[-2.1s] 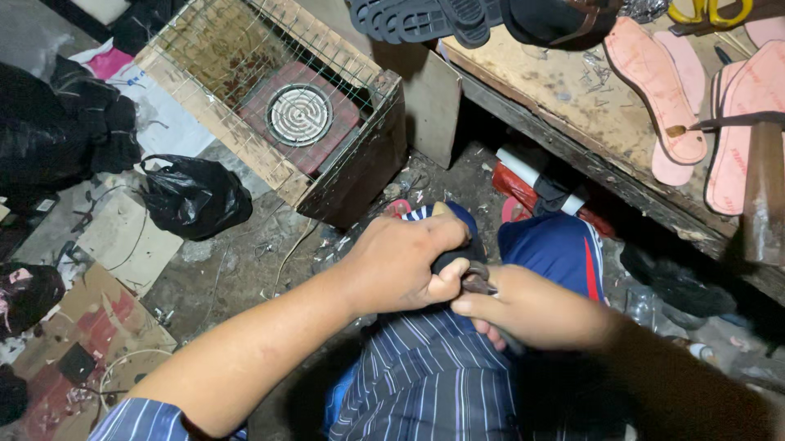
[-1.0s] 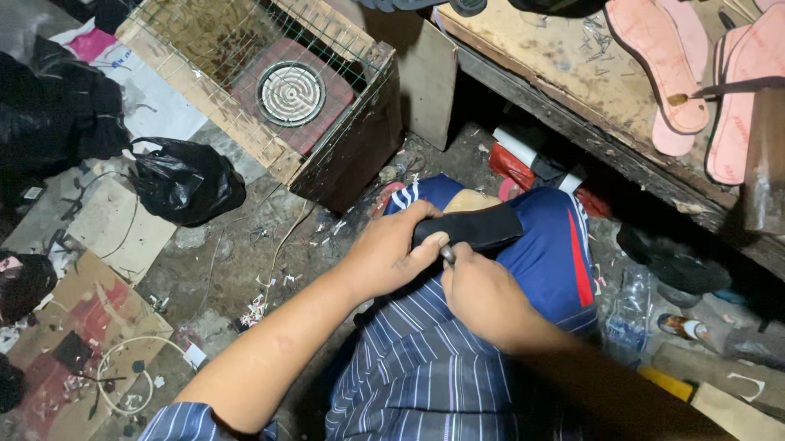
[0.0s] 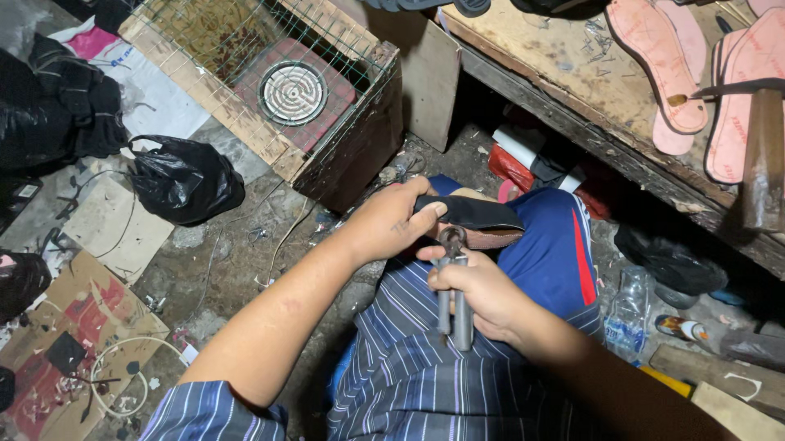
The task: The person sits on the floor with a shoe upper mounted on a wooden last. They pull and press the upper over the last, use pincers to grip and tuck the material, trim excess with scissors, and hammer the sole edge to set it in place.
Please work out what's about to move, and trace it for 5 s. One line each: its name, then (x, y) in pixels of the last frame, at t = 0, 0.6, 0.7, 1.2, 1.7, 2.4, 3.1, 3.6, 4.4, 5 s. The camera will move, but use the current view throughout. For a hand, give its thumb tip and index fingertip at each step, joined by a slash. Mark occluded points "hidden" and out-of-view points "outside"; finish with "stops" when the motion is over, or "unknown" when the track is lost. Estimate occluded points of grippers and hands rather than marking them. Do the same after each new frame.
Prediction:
black shoe on wooden last: (469, 217) (470, 222) (471, 220) (468, 220) (472, 222) (481, 232) (478, 234) (490, 225) (513, 235) (514, 238)
metal pincers with grey handles: (454, 279) (455, 264) (449, 256) (535, 321) (566, 340) stops
wooden-handled cobbler's hammer: (764, 145) (764, 145) (764, 145) (764, 145) (764, 141) (567, 245) (546, 242) (464, 239) (636, 286) (631, 287)
left hand: (441, 211)/(432, 202) (442, 227)/(431, 213) (446, 225)/(431, 210) (444, 229)/(426, 211) (439, 218)/(424, 211) (440, 239)/(432, 229) (436, 246)/(426, 231) (438, 244)/(427, 229) (537, 259)/(519, 213) (495, 273)/(534, 202)
right hand: (435, 279)/(422, 263) (440, 261)/(436, 264) (439, 255)/(441, 251) (527, 344)/(522, 298) (709, 181)/(755, 173) (512, 276)/(516, 264) (487, 264)/(507, 258) (501, 282)/(521, 270) (610, 321)/(610, 314) (601, 316)/(614, 305)

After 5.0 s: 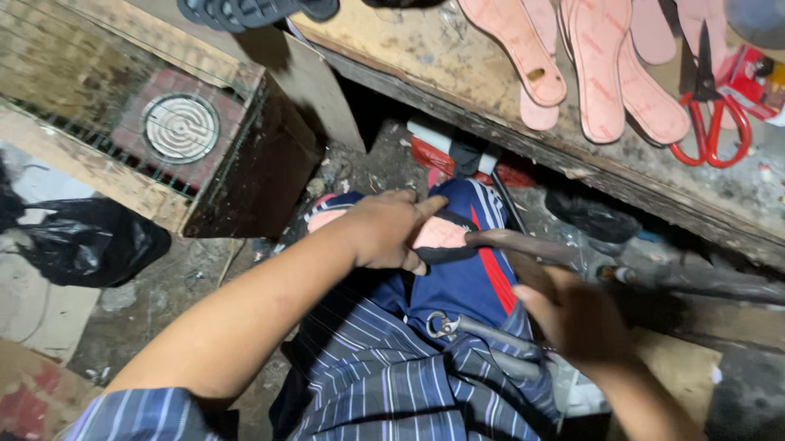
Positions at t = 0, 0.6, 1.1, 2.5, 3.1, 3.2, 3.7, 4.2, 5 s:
black shoe on wooden last: (429, 235) (425, 242) (427, 244) (381, 240) (390, 237) (385, 228) (388, 240) (340, 250) (365, 254)
wooden-handled cobbler's hammer: (530, 267) (519, 280) (583, 276) (406, 237) (452, 257) (334, 260) (432, 222) (483, 219) (421, 240)
left hand: (417, 274)/(442, 195) (417, 278)/(449, 201) (426, 270)/(432, 215) (359, 228)/(355, 219) (362, 227)/(357, 217) (357, 230)/(352, 214) (358, 230)/(351, 216) (327, 251)/(307, 215) (380, 244)/(369, 201)
right hand: (524, 293)/(536, 278) (529, 299)/(541, 295) (547, 288)/(563, 279) (472, 273)/(466, 239) (417, 264)/(430, 243) (413, 266)/(423, 237) (424, 265)/(428, 240) (492, 250)/(485, 204) (498, 259)/(508, 209)

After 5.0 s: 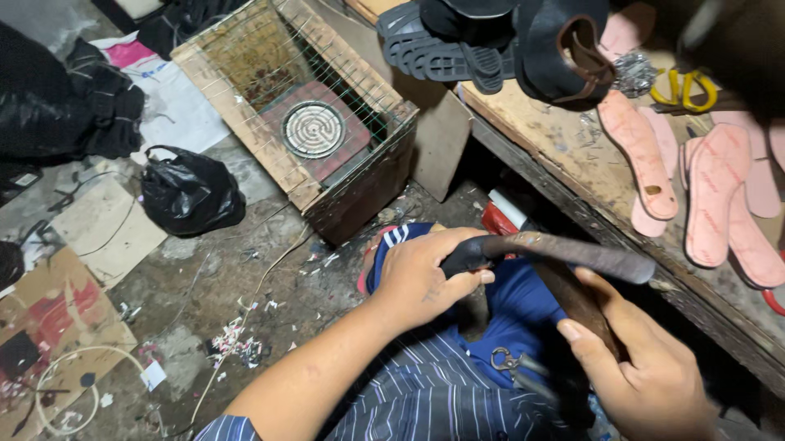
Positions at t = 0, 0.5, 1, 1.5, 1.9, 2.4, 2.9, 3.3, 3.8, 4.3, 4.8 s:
black shoe on wooden last: (470, 284) (444, 232) (445, 253) (455, 324) (477, 289) (477, 306) (464, 309) (447, 310) (457, 309) (443, 253) (469, 258)
metal pincers with grey handles: (525, 372) (525, 372) (525, 372) (525, 372) (525, 372) (525, 372) (525, 372) (525, 372) (525, 372) (533, 362) (503, 328)
wooden-handled cobbler's hammer: (567, 284) (697, 222) (737, 238) stops
left hand: (488, 280)/(489, 241) (462, 240)/(448, 204) (433, 215)/(438, 195) (449, 274)/(481, 286) (470, 282)/(485, 247) (476, 304)/(483, 277) (474, 291)/(465, 228) (474, 289)/(477, 222) (489, 291)/(492, 231) (454, 287)/(454, 200) (478, 285)/(473, 207)
right hand: (584, 333)/(605, 291) (687, 263)/(721, 228) (558, 280)/(552, 256) (554, 325)/(549, 285) (514, 289)/(529, 232) (533, 274)/(538, 248) (525, 256)/(483, 245) (498, 270)/(499, 248) (509, 270)/(509, 255) (528, 391)/(542, 367) (503, 368)/(489, 308)

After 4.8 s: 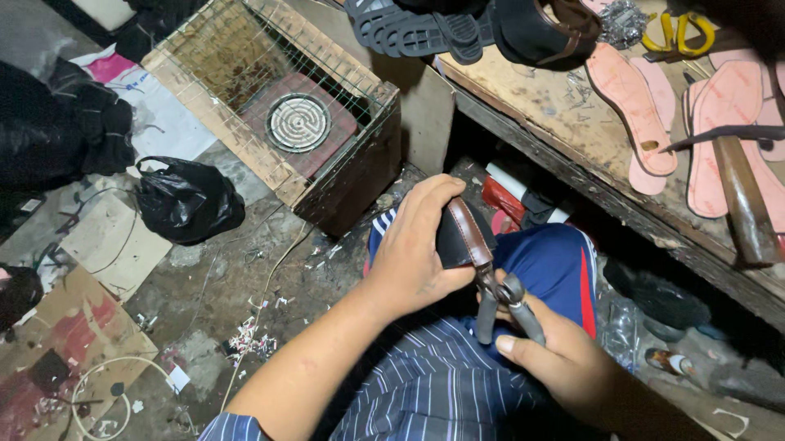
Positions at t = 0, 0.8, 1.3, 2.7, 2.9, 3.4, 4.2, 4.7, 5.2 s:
black shoe on wooden last: (460, 238) (478, 220) (435, 207) (486, 202) (504, 210) (482, 207) (456, 225) (533, 249) (516, 248)
metal pincers with grey handles: (503, 304) (514, 263) (481, 269) (525, 261) (542, 256) (511, 261) (504, 305) (567, 306) (555, 292)
left hand: (473, 264)/(458, 186) (474, 248)/(467, 163) (435, 222)/(428, 145) (481, 230)/(478, 149) (493, 246)/(492, 163) (477, 238)/(478, 156) (459, 247)/(443, 161) (531, 265)/(538, 216) (512, 272)/(533, 238)
right hand: (507, 343)/(490, 285) (496, 272)/(509, 253) (485, 288)/(459, 273) (509, 281)/(503, 256) (525, 278)/(542, 236) (493, 279)/(490, 267) (495, 326)/(484, 292) (558, 334)/(576, 299) (542, 310)/(557, 296)

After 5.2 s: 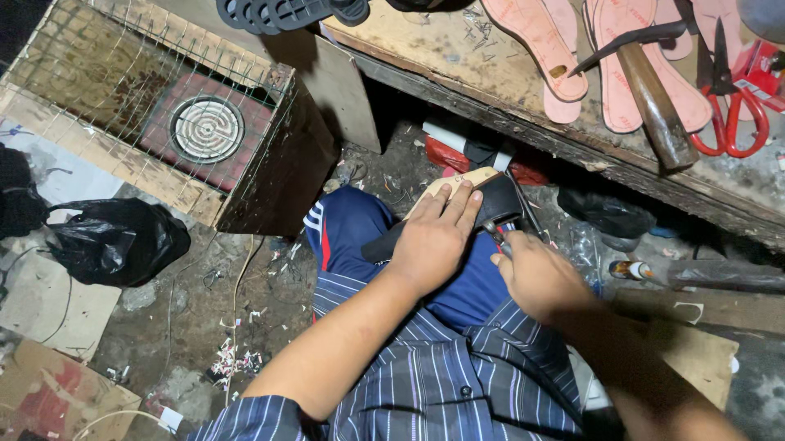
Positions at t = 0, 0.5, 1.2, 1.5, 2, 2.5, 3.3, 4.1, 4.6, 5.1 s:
black shoe on wooden last: (460, 206) (476, 202) (473, 214) (463, 211) (400, 222) (403, 215) (423, 201) (427, 209) stops
metal pincers with grey handles: (500, 243) (498, 237) (490, 241) (501, 245) (468, 264) (419, 266) (424, 252) (440, 253) (442, 266) (458, 255)
left hand: (462, 231)/(473, 191) (474, 228)/(467, 181) (482, 212)/(461, 182) (485, 203)/(474, 161) (362, 230)/(328, 182) (365, 252)/(362, 223) (395, 240)/(379, 197) (396, 240)/(384, 203) (411, 222)/(408, 186) (409, 235)/(412, 195)
right hand: (498, 260)/(510, 242) (495, 252)/(515, 245) (500, 264)/(501, 229) (502, 266)/(509, 234) (466, 289)/(455, 270) (415, 284)/(411, 266) (424, 265)/(434, 253) (431, 261)/(437, 235) (427, 272)/(430, 255) (455, 261)/(444, 253)

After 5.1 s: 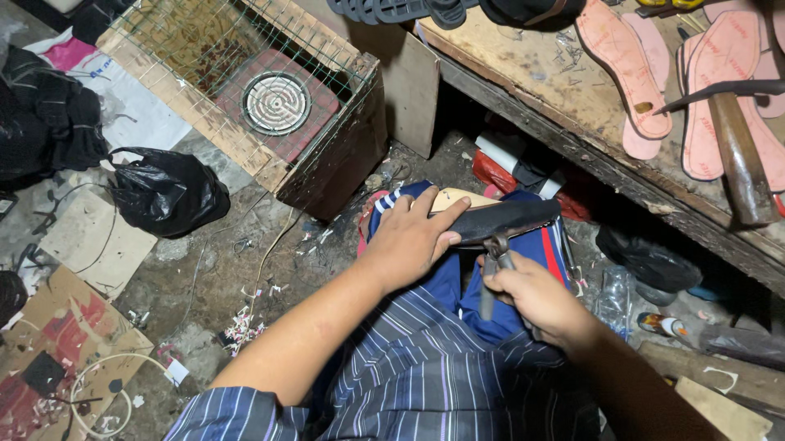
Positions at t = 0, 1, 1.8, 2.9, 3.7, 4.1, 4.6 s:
black shoe on wooden last: (483, 217) (494, 222) (499, 224) (495, 231) stops
metal pincers with grey handles: (495, 271) (495, 283) (508, 291) (505, 291) (514, 292) (518, 268) (536, 325)
left hand: (455, 240)/(466, 201) (479, 236)/(479, 201) (482, 237)/(483, 205) (483, 252)/(483, 210) (498, 244)/(492, 210) (509, 242)/(488, 210) (505, 261)/(489, 213)
right hand: (492, 276)/(480, 266) (489, 279)/(473, 261) (508, 279)/(489, 262) (511, 280)/(500, 282) (505, 280)/(493, 275) (513, 278)/(523, 266) (614, 251)/(646, 226)

